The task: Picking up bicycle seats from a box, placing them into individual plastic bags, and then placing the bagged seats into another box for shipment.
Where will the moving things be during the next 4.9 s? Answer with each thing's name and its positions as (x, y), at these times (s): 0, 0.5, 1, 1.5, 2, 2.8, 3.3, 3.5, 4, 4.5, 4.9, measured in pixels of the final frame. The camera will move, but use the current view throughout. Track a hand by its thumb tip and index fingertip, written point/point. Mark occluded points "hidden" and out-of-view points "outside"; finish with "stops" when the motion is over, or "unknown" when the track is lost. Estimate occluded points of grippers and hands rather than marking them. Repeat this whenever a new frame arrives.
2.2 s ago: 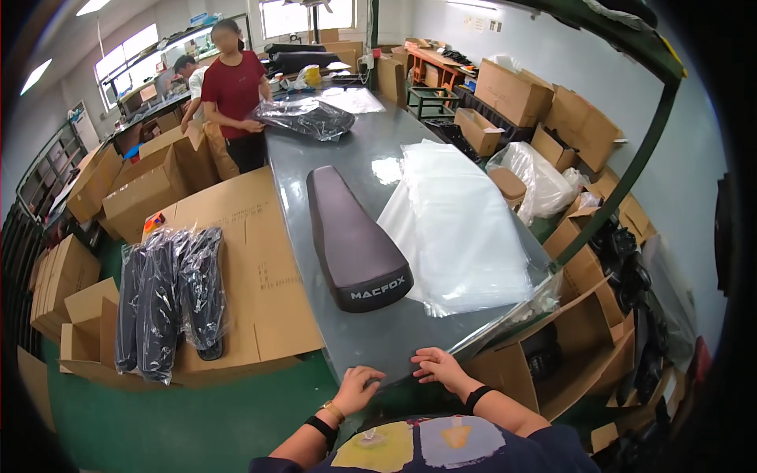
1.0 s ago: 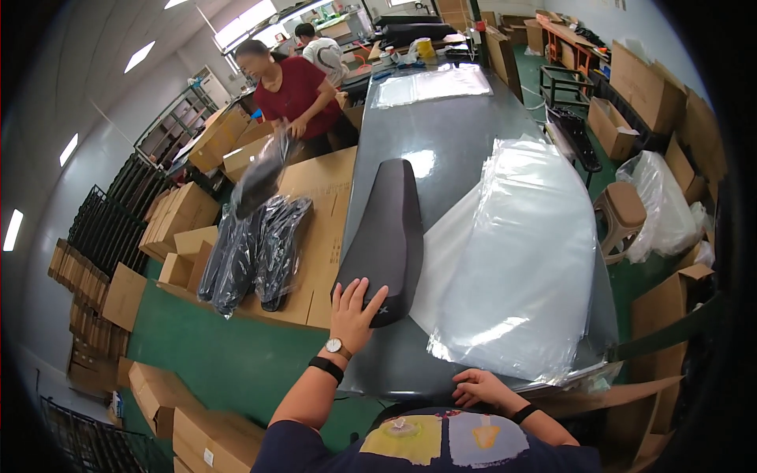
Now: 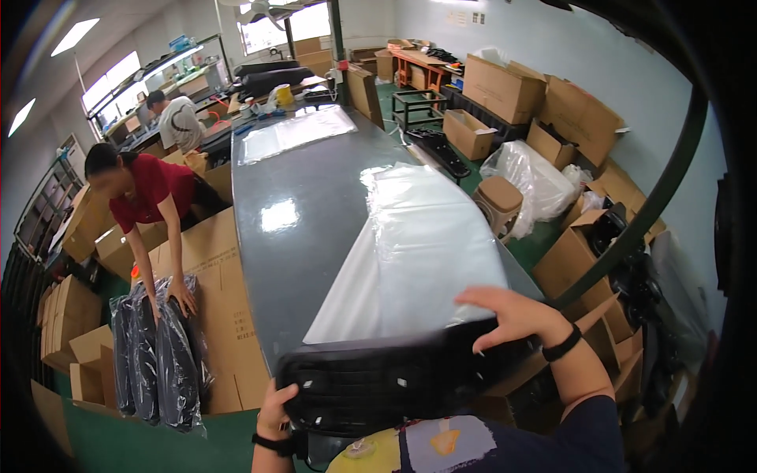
black bicycle seat: (396, 376) (515, 371) (554, 392) (538, 385) (498, 366) (396, 351) (375, 347) stops
clear plastic bag: (432, 248) (432, 248) (443, 271) (442, 268) (363, 240) (225, 428) (283, 433) (289, 425) (295, 412) (299, 421) (287, 425)
left hand: (295, 383)/(304, 367) (423, 320)/(424, 317) (451, 317)/(441, 315) (445, 306)/(437, 309) (286, 274)/(291, 283) (229, 444)/(232, 446) (357, 381)/(363, 380) (356, 386)/(356, 388) (338, 392)/(339, 391) (328, 400)/(327, 402) (298, 393)/(311, 398)
right hand: (477, 345)/(463, 302) (550, 379)/(542, 373) (580, 408)/(561, 406) (573, 395)/(556, 392) (539, 360)/(527, 356) (416, 320)/(414, 310) (359, 380)/(354, 372) (350, 382)/(341, 374) (334, 391)/(336, 383) (336, 389)/(346, 382) (324, 371)/(300, 359)

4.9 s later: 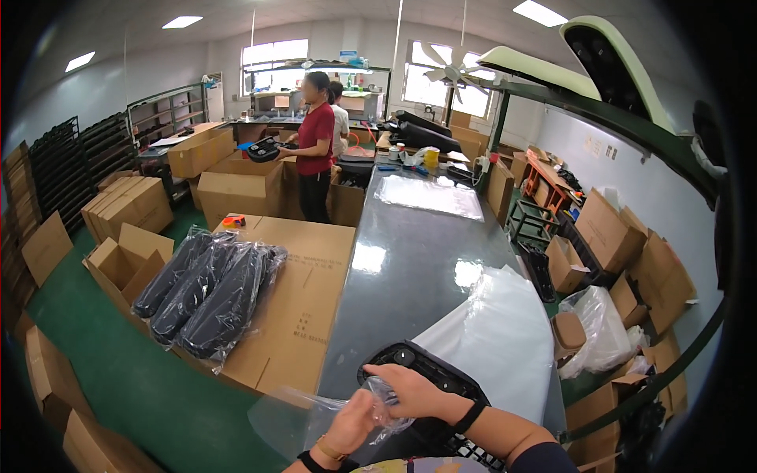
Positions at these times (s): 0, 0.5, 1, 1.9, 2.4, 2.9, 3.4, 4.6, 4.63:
black bicycle seat: (440, 426) (440, 426) (440, 426) (440, 426) (433, 394) (433, 398) (438, 394) (397, 374) (400, 372)
clear plastic bag: (325, 417) (342, 367) (279, 337) (349, 368) (379, 361) (372, 363) (378, 332) (385, 361) (388, 359)
left hand: (361, 396)/(368, 405) (331, 388)/(319, 388) (323, 336)/(327, 335) (395, 397)/(385, 403) (405, 412)/(394, 414) (424, 401)/(421, 397) (428, 352)/(429, 346) (473, 425)/(484, 397) (470, 428)/(484, 395)
right hand: (388, 391)/(378, 372) (410, 307)/(409, 311) (404, 323)/(412, 323) (419, 331)/(424, 333) (484, 392)/(479, 392) outside/(510, 472) (491, 459)/(493, 446) (466, 428)/(452, 419) (467, 428)/(452, 420)

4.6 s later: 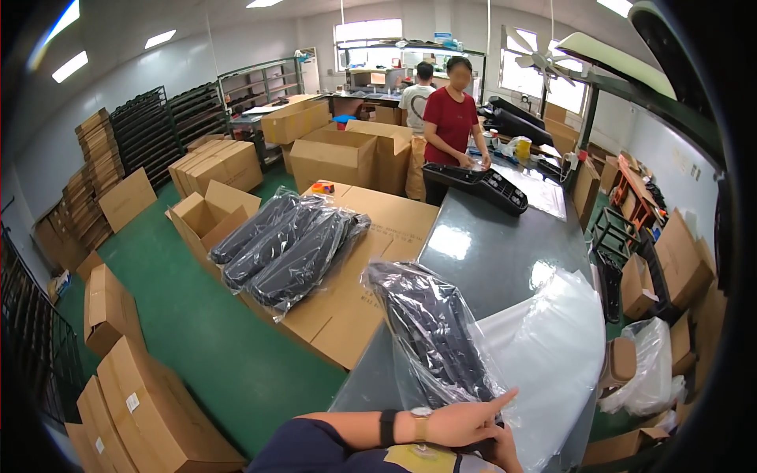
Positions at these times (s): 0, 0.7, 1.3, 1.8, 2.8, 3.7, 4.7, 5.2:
black bicycle seat: (440, 349) (506, 369) (226, 287) (226, 242) (331, 268) hidden hidden hidden
clear plastic bag: (434, 335) (473, 349) (239, 272) (289, 277) (337, 266) hidden hidden hidden
left hand: (488, 427)/(513, 397) (459, 380)/(456, 349) (172, 311)/(191, 278) (293, 316)/(284, 285) (316, 335)/(322, 337) (374, 424)/(380, 417) (442, 454)/(480, 414) (468, 467)/(503, 445)
right hand: (489, 429)/(478, 417) (558, 404)/(542, 395) (357, 360)/(361, 343) (332, 301)/(327, 293) (317, 339)/(321, 336) outside outside outside

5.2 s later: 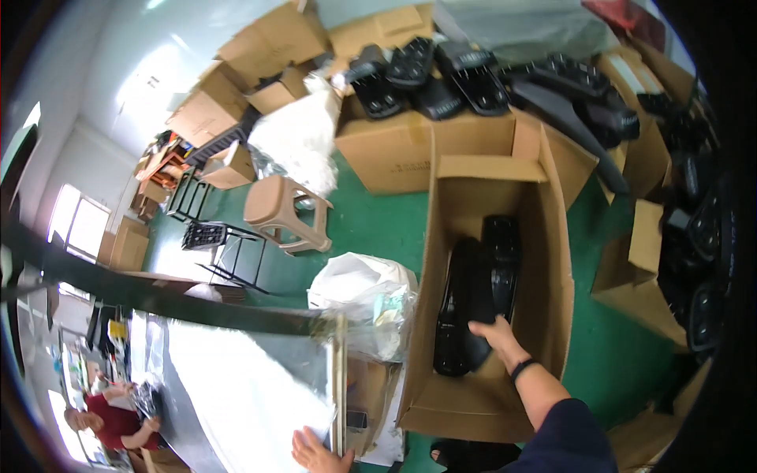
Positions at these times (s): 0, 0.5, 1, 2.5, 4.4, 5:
black bicycle seat: (465, 305) outside outside outside outside (357, 428)
left hand: (350, 447)/(306, 430) outside/(463, 471) outside outside outside (269, 425)/(265, 421)

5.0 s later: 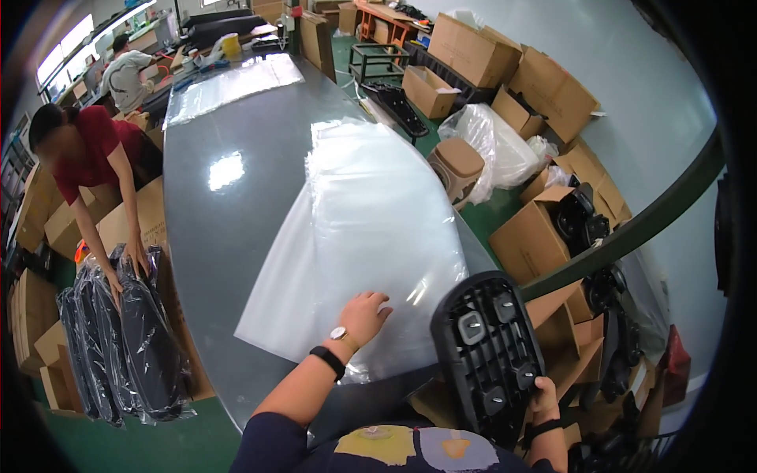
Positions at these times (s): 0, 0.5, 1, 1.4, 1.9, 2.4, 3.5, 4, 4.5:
black bicycle seat: (490, 372) (492, 371) (468, 359) (395, 345) (365, 342) (313, 379) stops
clear plastic bag: (384, 242) (387, 247) (376, 240) (236, 275) (164, 393) (176, 364) (222, 397) (231, 402) (226, 390)
left hand: (389, 309)/(382, 301) (394, 293)/(382, 299) (318, 270)/(318, 264) (154, 337)/(167, 334) (119, 435)/(123, 434) (205, 394)/(204, 396) (241, 392)/(243, 386) (238, 393)/(243, 383) (219, 396)/(223, 389)
right hand: (536, 380)/(521, 360) (540, 377)/(522, 362) (519, 353)/(498, 340) (433, 325)/(417, 319) (390, 317)/(378, 312) (298, 422)/(289, 414) (254, 391)/(257, 386) (252, 389)/(255, 380) (252, 353)/(243, 342)

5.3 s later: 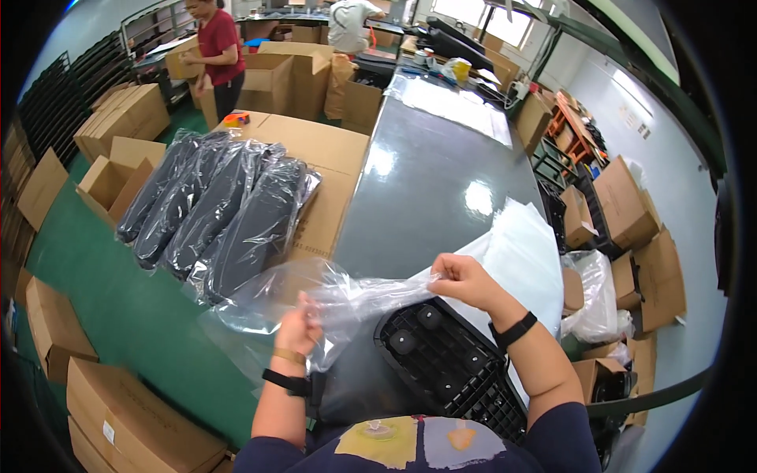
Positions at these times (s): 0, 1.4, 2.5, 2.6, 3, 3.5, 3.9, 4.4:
black bicycle seat: (452, 372) (452, 372) (455, 359) (446, 356) (455, 355) (433, 308) (395, 284) (373, 279)
clear plastic bag: (313, 310) (392, 244) (430, 262) (418, 266) (407, 273) (407, 275) (391, 270) (380, 265)
left hand: (304, 294)/(316, 311) (397, 280)/(387, 282) (470, 313)/(474, 305) (456, 313)/(459, 307) (404, 315)/(417, 302) (462, 344)/(477, 330) (428, 378)/(442, 367) (376, 369)/(352, 341)
right hand: (431, 281)/(436, 281) (476, 272)/(470, 274) (456, 442)/(460, 431) (457, 444)/(454, 433) (464, 429)/(463, 411) (444, 400)/(433, 392) (390, 387)/(382, 380) (390, 372)/(390, 374)

